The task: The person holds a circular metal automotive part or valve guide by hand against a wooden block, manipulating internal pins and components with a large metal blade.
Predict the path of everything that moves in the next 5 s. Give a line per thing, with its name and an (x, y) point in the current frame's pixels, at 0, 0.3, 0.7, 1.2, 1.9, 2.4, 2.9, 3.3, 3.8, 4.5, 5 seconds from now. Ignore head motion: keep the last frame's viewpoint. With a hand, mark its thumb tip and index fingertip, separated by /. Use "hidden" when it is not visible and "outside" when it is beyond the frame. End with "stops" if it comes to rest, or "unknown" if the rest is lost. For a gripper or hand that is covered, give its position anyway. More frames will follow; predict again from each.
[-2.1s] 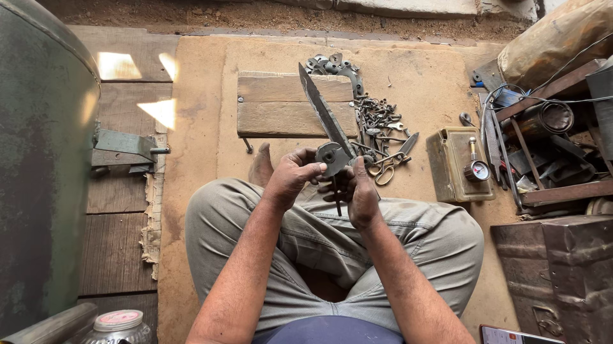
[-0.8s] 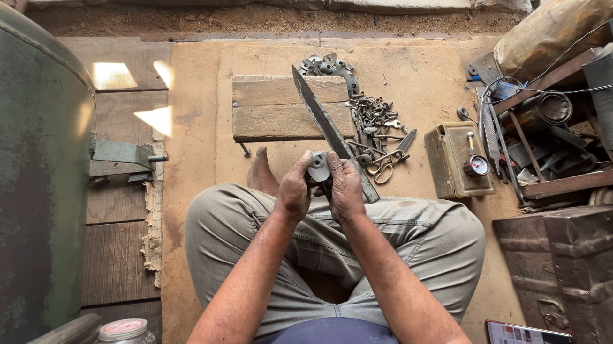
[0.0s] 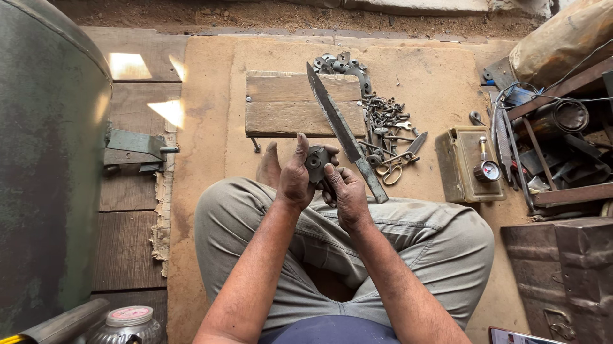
large metal knife: (343, 132) (343, 132) (343, 131) (340, 120) (315, 140) (312, 137) (314, 147) (321, 179) (326, 186) (313, 146) (313, 132)
round metal plate with central hub: (317, 163) (310, 165) (304, 160) (304, 158) (306, 159) (312, 163) (311, 167) (305, 165) (307, 164) (309, 166) (311, 168)
left hand: (295, 137)/(332, 151) (286, 137)/(317, 159) (285, 133)/(304, 150) (283, 136)/(304, 149) (291, 143)/(302, 157) (302, 144)/(316, 155) (300, 145)/(313, 161) (293, 144)/(308, 154) (294, 142)/(308, 154) (297, 144)/(311, 158) (301, 143)/(314, 152)
right hand: (330, 167)/(327, 176) (326, 169)/(321, 180) (358, 164)/(375, 152) (345, 184)/(345, 179) (325, 196)/(327, 179) (335, 199)/(339, 178) (334, 206)/(340, 185) (342, 239)/(343, 217) (345, 249)/(347, 225) (331, 201)/(332, 183) (335, 204)/(338, 187)

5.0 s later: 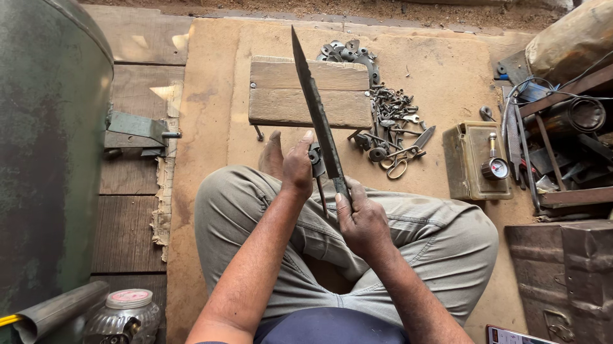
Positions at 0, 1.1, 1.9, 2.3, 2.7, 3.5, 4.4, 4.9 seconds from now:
large metal knife: (320, 122) (331, 174) (363, 141) stops
round metal plate with central hub: (316, 160) (315, 158) (326, 160) (316, 151) (317, 149) (304, 146) (324, 158) (325, 158)
bent rusty metal rod: (322, 196) (315, 197) (317, 190) (317, 187) (321, 186) (308, 183) (336, 189) (346, 173)
left hand: (307, 134)/(320, 143) (303, 134)/(318, 144) (312, 144)/(313, 133) (309, 124)/(309, 125) (312, 123)/(314, 129) (295, 129)/(307, 134) (308, 138)/(321, 142) (346, 163)/(340, 138)
right hand: (340, 197)/(343, 180) (349, 235)/(350, 223) (374, 179)/(385, 166) (520, 232)/(518, 230) outside outside (341, 181)/(346, 172) (349, 181)/(346, 181)

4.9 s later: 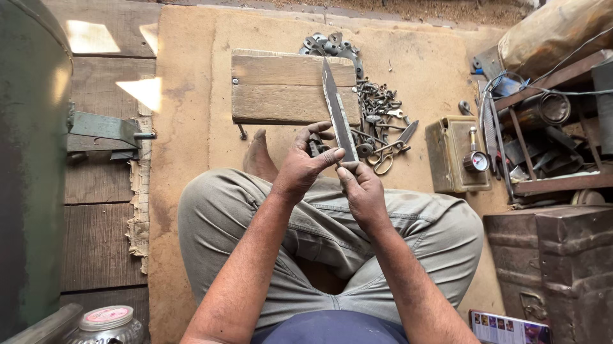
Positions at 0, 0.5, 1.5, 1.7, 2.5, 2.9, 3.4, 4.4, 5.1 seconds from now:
round metal plate with central hub: (317, 148) (329, 148) (328, 157) (337, 149) (344, 160) (345, 164) (334, 163) (339, 145) (371, 66)
bent rusty metal rod: (338, 163) (353, 158) (351, 164) (358, 160) (363, 154) (363, 158) (356, 159) (422, 134) (420, 138)
left hand: (339, 153)/(331, 127) (338, 162)/(339, 128) (320, 135)/(335, 143) (325, 139)/(337, 143) (330, 152)/(339, 158) (334, 154)/(344, 160) (330, 144)/(340, 157) (336, 145)/(332, 151) (372, 60)/(368, 68)
right hand: (341, 172)/(338, 171) (367, 168)/(360, 165) (358, 173)/(355, 168) (359, 170)/(361, 164) (372, 164)/(366, 155) (365, 159)/(356, 165) (359, 161)/(348, 168) (417, 141)/(414, 135) (416, 132)/(411, 127)

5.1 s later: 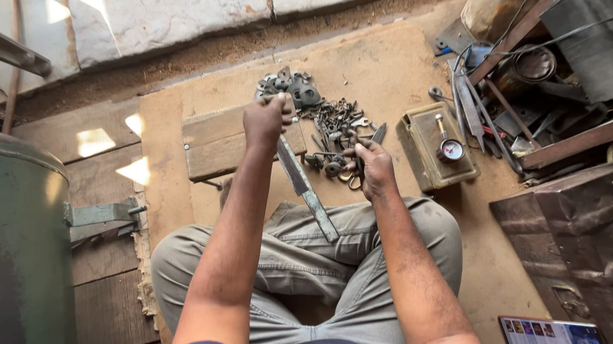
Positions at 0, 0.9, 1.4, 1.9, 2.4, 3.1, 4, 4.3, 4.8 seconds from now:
large metal knife: (297, 175) (297, 175) (297, 175) (297, 175) (297, 175) (297, 175) (297, 175) (293, 172) (296, 129)
bent rusty metal rod: (358, 153) (378, 134) (357, 144) (367, 168) stops
bent metal rod with small valve disc: (333, 169) (333, 169) (333, 169) (331, 169) (342, 167) (287, 160) (243, 142) (249, 138) (259, 143)
left hand: (282, 99)/(285, 105) (255, 166)/(257, 169) (263, 168)/(262, 174) (263, 170)/(260, 174) (260, 169)/(257, 174) (263, 167)/(251, 147) (233, 154)/(231, 150) (242, 158)/(240, 154) (251, 164)/(249, 160)
right hand: (358, 146)/(353, 142) (377, 144)/(377, 137) (360, 150)/(360, 143) (329, 172)/(327, 158) (329, 161)/(341, 165) (288, 145)/(275, 152) (301, 158)/(308, 167) (296, 203)/(302, 192) (290, 173)/(293, 172)

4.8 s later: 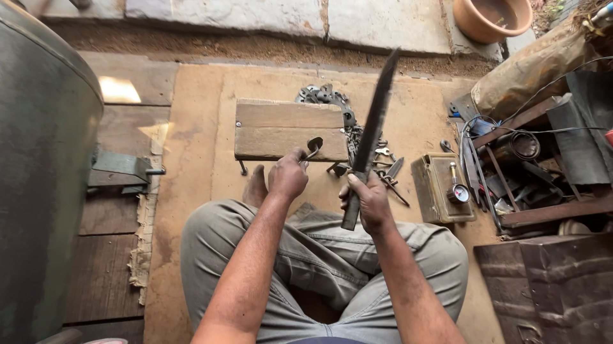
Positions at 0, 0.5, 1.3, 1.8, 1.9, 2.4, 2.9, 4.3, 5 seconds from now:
large metal knife: (370, 141) (338, 136) (325, 135) (329, 128) (326, 130) (375, 131) (355, 145) (331, 122) (331, 129)
bent metal rod with small valve disc: (314, 146) (320, 154) (318, 154) (319, 146) (318, 146) (323, 151) (329, 159) (326, 148) (327, 149)
small wooden block stool: (290, 131) (290, 131) (290, 131) (290, 131) (288, 138) (296, 138) (294, 150) (293, 145) (293, 145)
left hand: (307, 162)/(304, 157) (314, 160)/(307, 169) (311, 160)/(303, 166) (308, 143)/(313, 145) (310, 145)/(312, 145) (318, 149)/(321, 138) (325, 158)/(327, 152) (310, 146)/(313, 149) (321, 151)/(318, 149)
right hand: (352, 176)/(352, 177) (336, 164)/(336, 171) (328, 164)/(336, 165) (330, 156)/(338, 156) (326, 154)/(334, 154) (364, 153)/(365, 153) (349, 160)/(350, 158) (336, 150)/(345, 122) (333, 158)/(342, 156)

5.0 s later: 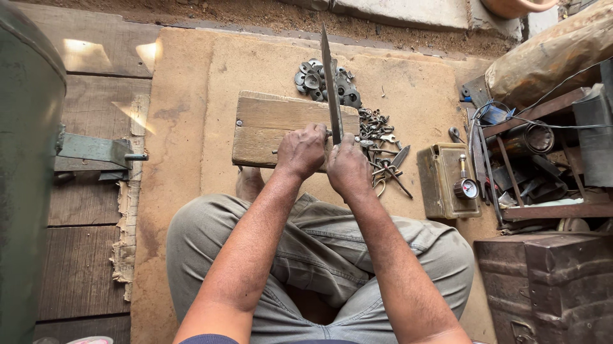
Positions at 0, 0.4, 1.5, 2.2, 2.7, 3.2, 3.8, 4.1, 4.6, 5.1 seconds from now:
large metal knife: (334, 113) (329, 115) (340, 148) (333, 127) (340, 160) (334, 133) (328, 130) (330, 135) (342, 176) (339, 155)
left hand: (323, 138)/(319, 135) (322, 135)/(319, 135) (316, 131)/(319, 131) (317, 130)/(321, 133) (314, 129)/(318, 133) (317, 132)/(318, 135) (326, 129)/(319, 130) (324, 132)/(314, 134) stops
right hand: (336, 146)/(345, 145) (332, 146)/(341, 145) (345, 173)/(353, 173) (340, 152)/(345, 155) (345, 188)/(354, 188) (339, 154)/(347, 162) (329, 151)/(334, 156) (335, 159)/(335, 160) (349, 201)/(355, 208) (343, 176)/(345, 180)

